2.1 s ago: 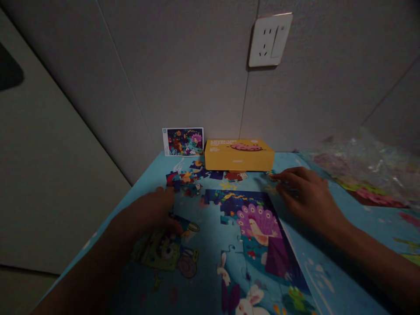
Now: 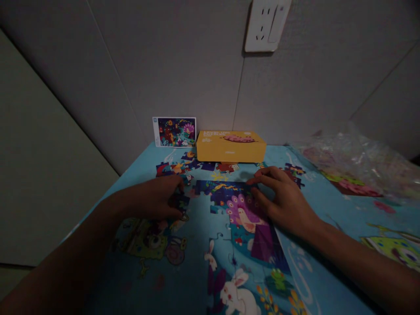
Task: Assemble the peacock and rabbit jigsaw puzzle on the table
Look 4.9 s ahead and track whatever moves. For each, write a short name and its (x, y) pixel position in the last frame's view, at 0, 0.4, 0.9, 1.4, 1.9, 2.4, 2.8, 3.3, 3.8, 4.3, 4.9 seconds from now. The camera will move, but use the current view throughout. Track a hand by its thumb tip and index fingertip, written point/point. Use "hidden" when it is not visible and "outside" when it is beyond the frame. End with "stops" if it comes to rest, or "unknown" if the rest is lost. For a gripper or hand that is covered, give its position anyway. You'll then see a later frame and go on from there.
dark puzzle piece with colorful leaves: (176, 210) (171, 221) (182, 223) (188, 222) (261, 169) stops
puzzle piece with pink flower: hidden hidden hidden hidden (211, 212) (222, 205) (228, 208) (220, 241) (203, 276) (198, 285) (196, 282)
left hand: (181, 216)/(179, 196) (181, 208)/(181, 191) (169, 234)/(175, 217) (179, 231)/(177, 218) (218, 205)/(223, 195) (221, 202)/(215, 196) (226, 217)/(221, 204) (223, 249)/(221, 233) outside/(205, 269) outside/(197, 278) outside/(200, 279)
right hand: (256, 188)/(248, 185) (255, 189)/(246, 187) (253, 192)/(245, 191) (241, 211)/(232, 205) (266, 176)/(263, 181) (258, 174)/(256, 167) (234, 210)/(241, 222) (227, 244)/(236, 239) (233, 232)/(232, 230) (236, 227)/(234, 231) (237, 226)/(234, 231)

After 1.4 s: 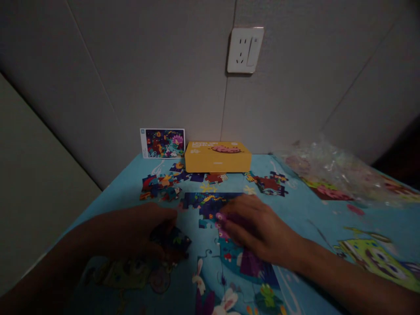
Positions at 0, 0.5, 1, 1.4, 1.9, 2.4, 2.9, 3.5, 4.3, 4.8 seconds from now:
dark puzzle piece with colorful leaves: (175, 241) (247, 179) stops
puzzle piece with pink flower: hidden (199, 227) (210, 219) (216, 222) (208, 260) (189, 303) (183, 314) (181, 312) outside hidden
left hand: (165, 252)/(163, 237) (206, 219)/(211, 207) (209, 216)/(203, 210) (213, 232)/(209, 218) (210, 269)/(209, 249) outside/(192, 293) outside/(183, 306) outside/(187, 307) outside unknown
right hand: (229, 224)/(220, 218) (252, 186)/(249, 191) (245, 184)/(243, 177) (221, 224)/(228, 236) (214, 262)/(225, 255) (221, 248)/(220, 245) (224, 241)/(223, 246) stops

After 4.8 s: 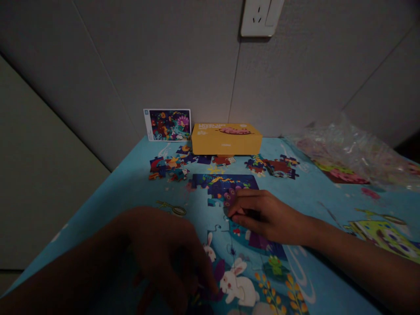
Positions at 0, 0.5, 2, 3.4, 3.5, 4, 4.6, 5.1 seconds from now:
red-brown puzzle piece: (281, 166) (281, 166) (281, 166) (224, 174) (223, 175) (248, 164) stops
purple and red puzzle piece: hidden hidden (158, 160) (158, 160) (158, 160) (158, 163) (158, 166) (220, 188)
right hand: (234, 219)/(230, 222) (234, 219)/(230, 221) (241, 207)/(233, 212) (255, 198)/(234, 170) (255, 200)/(234, 171) (256, 175)/(247, 165) (250, 179)/(245, 169) (239, 225)/(217, 191)

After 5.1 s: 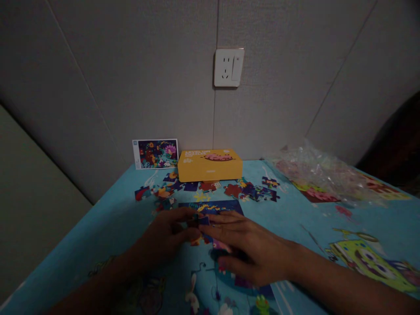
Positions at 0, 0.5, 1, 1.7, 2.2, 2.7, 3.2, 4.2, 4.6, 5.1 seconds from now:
purple and red puzzle piece: (199, 223) (241, 189) hidden hidden hidden hidden hidden hidden hidden hidden
puzzle piece with orange patch: (163, 192) (163, 192) (161, 192) (226, 191) (228, 192) (228, 192) (228, 192) hidden hidden hidden
red and teal puzzle piece: (143, 192) hidden hidden hidden (141, 196) (181, 201) (198, 216) (229, 192) stops
teal puzzle piece with rabbit ear: hidden hidden hidden (164, 202) (164, 202) hidden hidden (163, 200) (171, 196) (205, 222)
left hand: (197, 228)/(197, 219) (151, 190)/(151, 185) (165, 195)/(158, 189) (154, 190)/(153, 180) (143, 197)/(142, 194) (175, 198)/(175, 200) (188, 207)/(190, 199) (172, 206)/(157, 200) (171, 196)/(168, 197) (195, 221)/(199, 222)
right hand: (222, 262)/(198, 225) (232, 207)/(232, 190) (227, 216)/(224, 190) (226, 222)/(224, 188) (225, 211)/(225, 192) (219, 260)/(205, 207) (220, 264)/(200, 216) (226, 211)/(225, 195) (223, 238)/(213, 205) (228, 246)/(202, 225)

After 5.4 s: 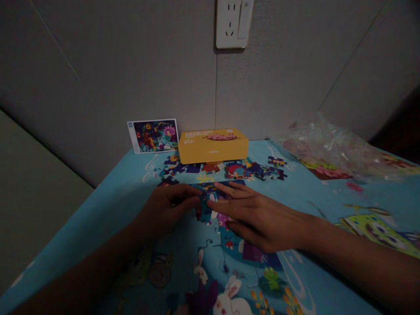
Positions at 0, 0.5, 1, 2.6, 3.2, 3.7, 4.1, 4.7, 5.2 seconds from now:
teal puzzle piece with rabbit ear: (207, 207) (181, 263) (182, 264) (184, 261) stops
red puzzle piece with white marking: (168, 181) (168, 181) (168, 181) (168, 181) (161, 184) (202, 220) (204, 217) (167, 180) (165, 181)
left hand: (198, 201)/(200, 202) (180, 261)/(174, 264) (177, 264)/(156, 265) (162, 173)/(152, 155) (170, 187)/(162, 184) (205, 206)/(202, 201) (201, 205)/(203, 195) (170, 179)/(166, 186) (207, 237)/(208, 246)
right hand: (234, 226)/(207, 206) (240, 262)/(202, 259) (235, 253)/(213, 252) (243, 182)/(245, 164) (232, 199)/(225, 198) (231, 233)/(203, 214) (228, 227)/(206, 209) (246, 185)/(237, 182) (235, 178)/(233, 172)

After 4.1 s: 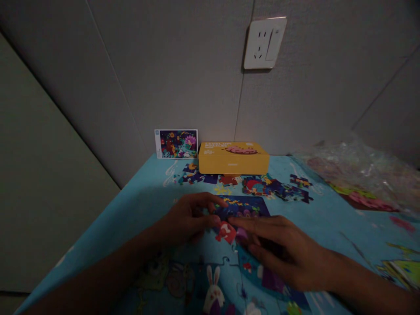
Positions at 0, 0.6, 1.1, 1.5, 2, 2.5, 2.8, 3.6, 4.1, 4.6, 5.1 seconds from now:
red and teal puzzle piece: (254, 186) (254, 186) (254, 186) (248, 187) (250, 185) (249, 184) (229, 205) hidden hidden hidden hidden
red puzzle piece with white marking: (226, 232) (187, 188) (186, 189) (186, 189) (186, 189) (186, 189) (186, 189) (186, 189) (186, 189) (186, 189) hidden
teal and navy puzzle piece: hidden hidden hidden hidden hidden hidden hidden hidden (166, 173) (232, 207) (228, 209)
left hand: (222, 219)/(222, 208) (189, 187)/(184, 193) (226, 253)/(226, 262) (179, 176)/(181, 173) (175, 178)/(171, 174) (176, 174)/(175, 170) (221, 219)/(227, 205) (174, 181)/(173, 175) (168, 172)/(160, 169) (227, 217)/(230, 202) (224, 208)/(223, 193)
right hand: (250, 246)/(226, 223) (267, 203)/(257, 198) (254, 194)/(252, 187) (256, 196)/(253, 188) (260, 195)/(254, 187) (254, 193)/(258, 192) (240, 219)/(237, 210) (261, 194)/(256, 193) (261, 197)/(254, 196) (239, 217)/(234, 212) (241, 207)/(245, 226)

